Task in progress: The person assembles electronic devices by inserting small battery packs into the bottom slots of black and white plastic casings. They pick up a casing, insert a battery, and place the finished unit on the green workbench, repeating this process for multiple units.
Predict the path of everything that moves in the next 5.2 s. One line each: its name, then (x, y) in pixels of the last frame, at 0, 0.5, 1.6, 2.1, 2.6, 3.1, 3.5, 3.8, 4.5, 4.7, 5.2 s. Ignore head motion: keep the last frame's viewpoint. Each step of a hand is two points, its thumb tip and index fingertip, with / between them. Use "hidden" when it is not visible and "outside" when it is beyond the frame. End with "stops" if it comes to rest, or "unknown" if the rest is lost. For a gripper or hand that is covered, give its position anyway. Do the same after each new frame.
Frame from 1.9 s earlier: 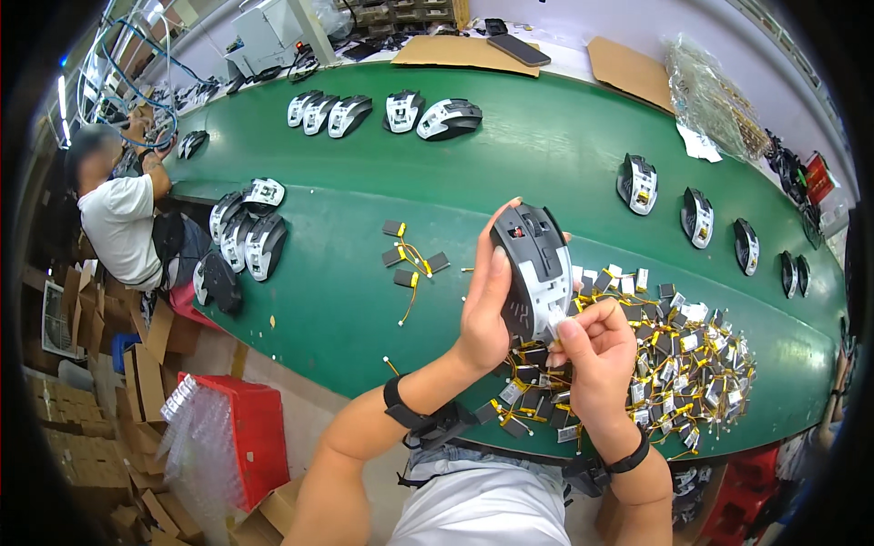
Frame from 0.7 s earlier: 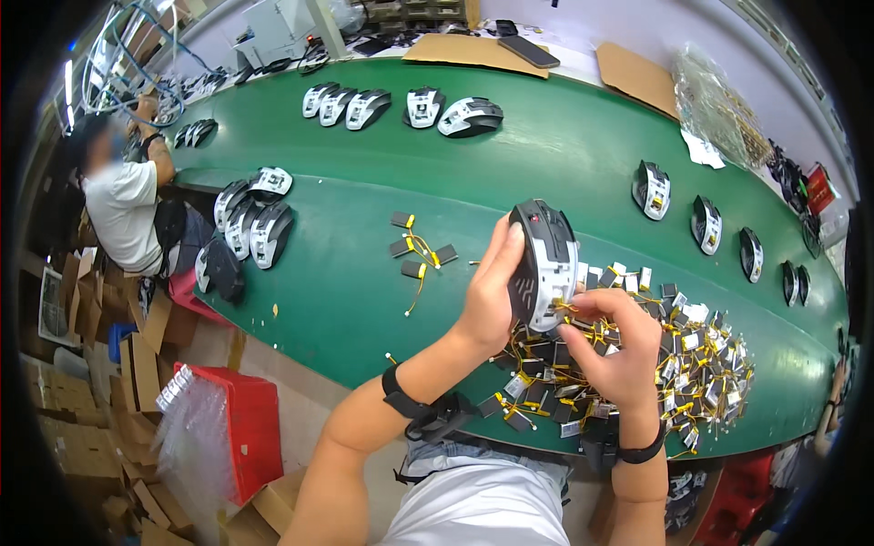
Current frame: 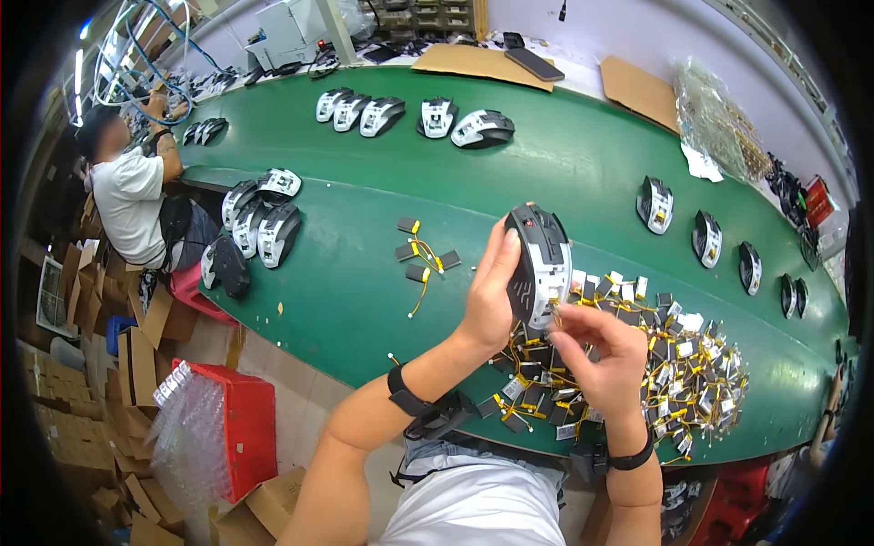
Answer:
black and white mouse casing: (539, 266) (554, 283) (531, 272) (535, 277) (535, 282) (537, 282) (552, 280) (586, 247) (634, 199) stops
black and white mouse casing: (482, 128) (482, 128) (482, 128) (482, 128) (482, 128) (482, 128) (482, 128) (482, 128) (534, 133) (535, 134) (530, 226)
small battery pack with yellow wires: (554, 310) (561, 325) (549, 304) (551, 307) (552, 308) (548, 310) (559, 314) (598, 276) (633, 209) stops
left hand: (506, 231)/(537, 210) (531, 241)/(559, 228) (490, 231)/(546, 231) (499, 238)/(549, 240) (502, 235)/(542, 239) (502, 237)/(553, 243) (515, 231)/(568, 235) (583, 207)/(590, 210) (539, 148)/(509, 109) (539, 155)/(509, 117) (487, 182)/(545, 191)
right hand: (558, 332)/(562, 311) (576, 343)/(572, 333) (546, 327)/(552, 318) (556, 320)/(565, 313) (557, 319)/(563, 312) (562, 338)/(547, 319) (602, 327)/(595, 303) (643, 360)/(641, 345) (645, 306)/(646, 288) (667, 316)/(670, 298) (669, 320)/(669, 306)

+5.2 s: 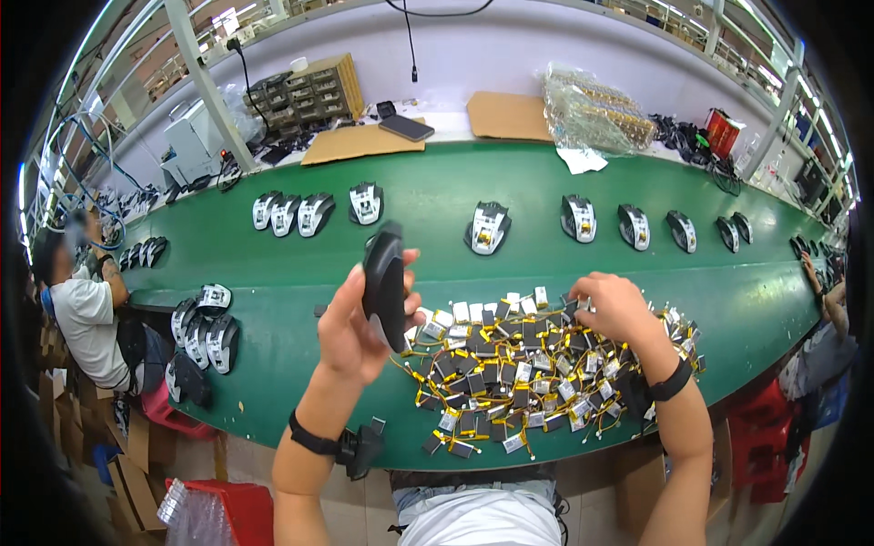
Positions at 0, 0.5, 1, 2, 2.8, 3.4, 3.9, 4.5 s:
black and white mouse casing: (386, 287) (413, 296) (436, 316) (421, 325) (420, 322) (425, 329) (434, 333) (434, 334)
small battery pack with yellow wires: hidden hidden hidden hidden hidden (543, 347) (506, 362) hidden
left hand: (351, 263)/(408, 251) (379, 290)/(413, 275) (416, 309)/(446, 298) (414, 327)/(450, 295) (415, 316)/(443, 291) (418, 321)/(450, 295) (394, 301)/(452, 293) (404, 300)/(446, 292)
right hand: (582, 313)/(578, 301) (522, 299)/(526, 294) (533, 297)/(532, 293) (476, 351)/(475, 362) (536, 318)/(532, 289) (540, 347)/(547, 333) (501, 362)/(503, 358) (471, 372)/(464, 362)

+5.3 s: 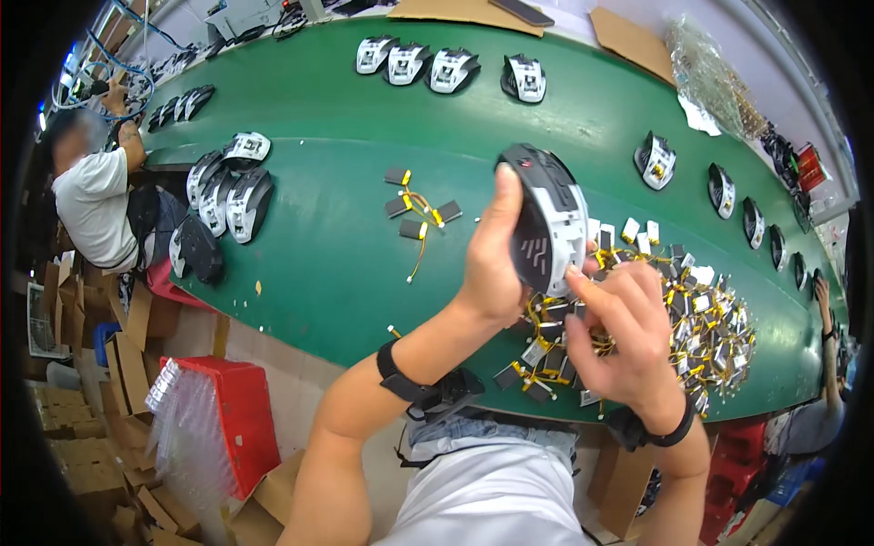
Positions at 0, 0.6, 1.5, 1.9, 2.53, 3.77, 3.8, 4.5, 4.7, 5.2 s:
black and white mouse casing: (545, 221) (551, 228) (535, 215) (541, 222) (537, 218) (552, 225) (553, 225) (563, 246) (558, 238) (546, 225)
small battery pack with yellow wires: hidden hidden (649, 293) (618, 260) (574, 271) (565, 278) (566, 278) (575, 298) (572, 287) (568, 270)
left hand: (495, 174)/(566, 175) (509, 218)/(557, 148) (467, 165)/(550, 145) (482, 168)/(561, 158) (475, 173)/(540, 145) (511, 165)/(576, 177) (512, 169)/(576, 181) (522, 180)/(592, 187) (518, 180)/(584, 185) (500, 166)/(569, 170)
right hand: (586, 316)/(579, 285) (568, 293)/(545, 256) (629, 301)/(631, 266) (618, 273)/(625, 234) (571, 286)/(585, 261) (569, 294)/(582, 276) (570, 293)/(585, 276) (580, 297)/(608, 290) (574, 290)/(600, 281) (604, 305)/(599, 285)

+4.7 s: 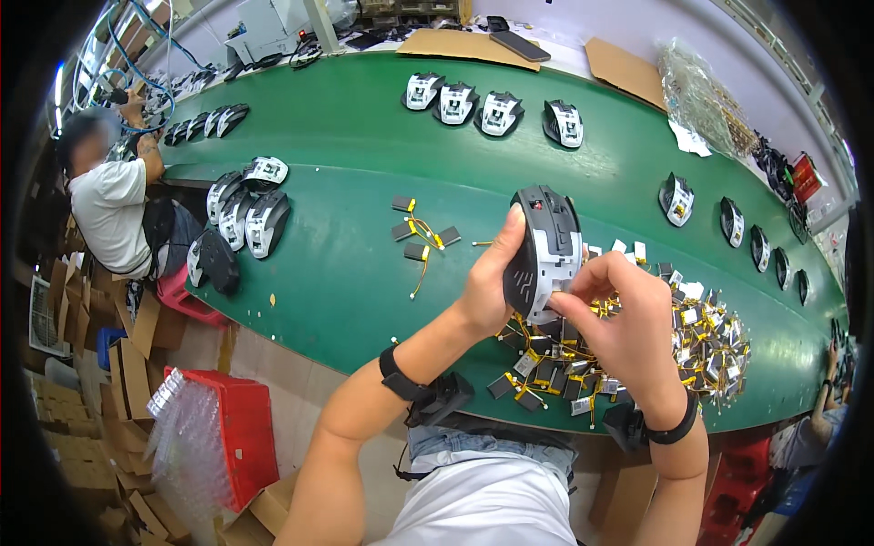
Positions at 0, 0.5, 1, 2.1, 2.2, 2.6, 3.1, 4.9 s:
black and white mouse casing: (544, 254) (533, 243) (492, 219) (519, 232) (529, 242) (582, 179) (626, 192) (694, 210)
black and white mouse casing: (563, 123) (563, 123) (563, 123) (563, 123) (563, 123) (563, 123) (563, 123) (593, 207)
small battery pack with yellow wires: (557, 296) (552, 280) (526, 243) (542, 265) (550, 280) (586, 213) (619, 209) (698, 220)
left hand: (506, 203)/(568, 206) (492, 191)/(555, 193) (439, 192)/(504, 185) (474, 191)/(536, 188) (482, 194)/(543, 191) (595, 146)/(598, 167) (629, 179)/(621, 162) (619, 258)/(610, 174)
right hand: (559, 300)/(582, 289) (586, 311)/(579, 291) (532, 290)/(535, 265) (568, 314)/(550, 283) (566, 309)/(550, 285) (666, 271)/(662, 262) (639, 278)/(639, 271) (634, 247)/(641, 256)

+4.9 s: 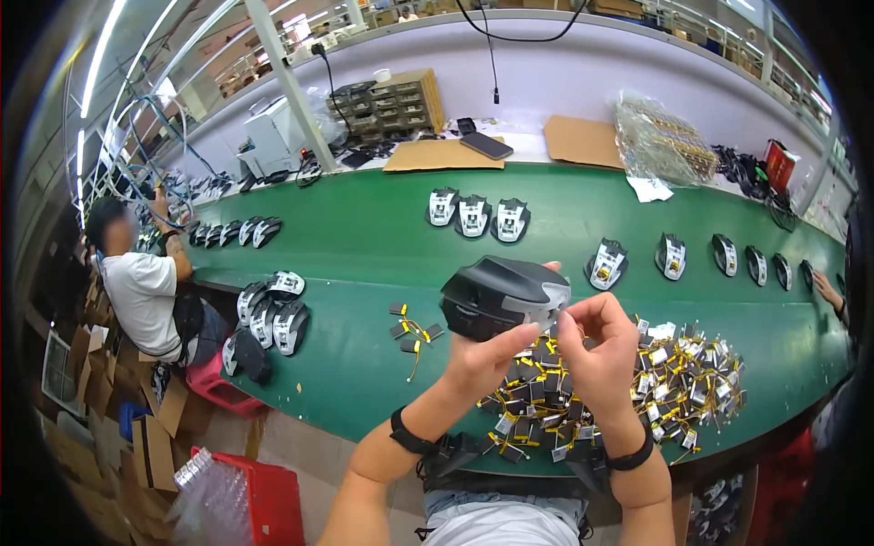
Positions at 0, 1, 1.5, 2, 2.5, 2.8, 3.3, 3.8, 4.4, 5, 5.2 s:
black and white mouse casing: (505, 298) (507, 316) (507, 301) (504, 299) (509, 306) (513, 311) (513, 306) (504, 287) (507, 303) (506, 303) (512, 305)
small battery pack with yellow wires: hidden hidden hidden (585, 331) (586, 332) (586, 331) hidden hidden (569, 306) (531, 325) (527, 337)
left hand: (531, 330)/(531, 266) (550, 350)/(534, 279) (536, 332)/(535, 269) (542, 328)/(533, 277) (549, 339)/(538, 276) (557, 344)/(544, 284) (547, 338)/(544, 279) (521, 296)/(522, 273) (507, 289)/(528, 282) (476, 263)/(520, 281) (486, 263)/(528, 284)
right hand: (562, 316)/(570, 322) (555, 313)/(565, 320) (559, 310)/(565, 308) (562, 310)/(569, 313) (562, 314)/(571, 318) (560, 315)/(569, 318) (561, 314)/(564, 306) (547, 320)/(552, 311) (558, 319)/(560, 298) (547, 342)/(533, 322) (539, 347)/(537, 335)

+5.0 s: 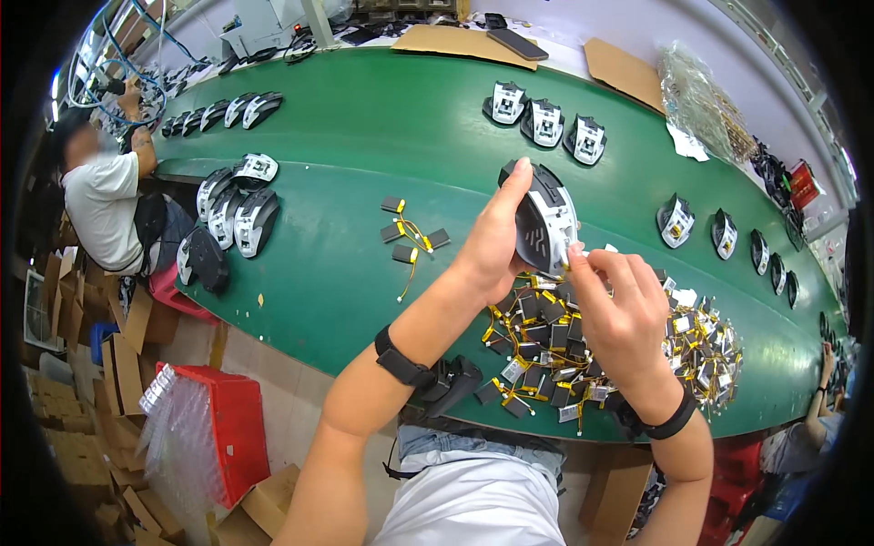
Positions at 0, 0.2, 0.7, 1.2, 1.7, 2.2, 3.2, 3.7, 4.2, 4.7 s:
black and white mouse casing: (542, 218) (549, 224) (558, 241) (560, 240) (529, 213) (565, 242) (638, 233) (666, 208) stops
black and white mouse casing: (586, 139) (586, 139) (586, 139) (586, 139) (586, 139) (586, 139) (586, 139) (586, 139) (664, 157) (685, 184)
small battery pack with yellow wires: (574, 254) (568, 272) (571, 281) (579, 274) (560, 237) (581, 273) (655, 268) (667, 220) stops
small battery pack with yellow wires: hidden hidden hidden hidden hidden hidden hidden hidden (657, 281) (631, 317)
left hand: (515, 159)/(564, 195) (530, 162)/(577, 201) (552, 177)/(584, 211) (538, 170)/(587, 206) (480, 165)/(549, 177) (524, 176)/(576, 204) (586, 179)/(603, 199) (664, 194)/(634, 174) (629, 172)/(613, 134) (626, 166)/(610, 152)
right hand: (586, 279)/(580, 252) (581, 285)/(586, 271) (583, 282)/(597, 276) (594, 285)/(602, 278) (562, 273)/(567, 250) (592, 296)/(584, 279) (647, 347)/(648, 322) (680, 314)/(682, 303) (655, 306)/(656, 286) (630, 324)/(633, 319)

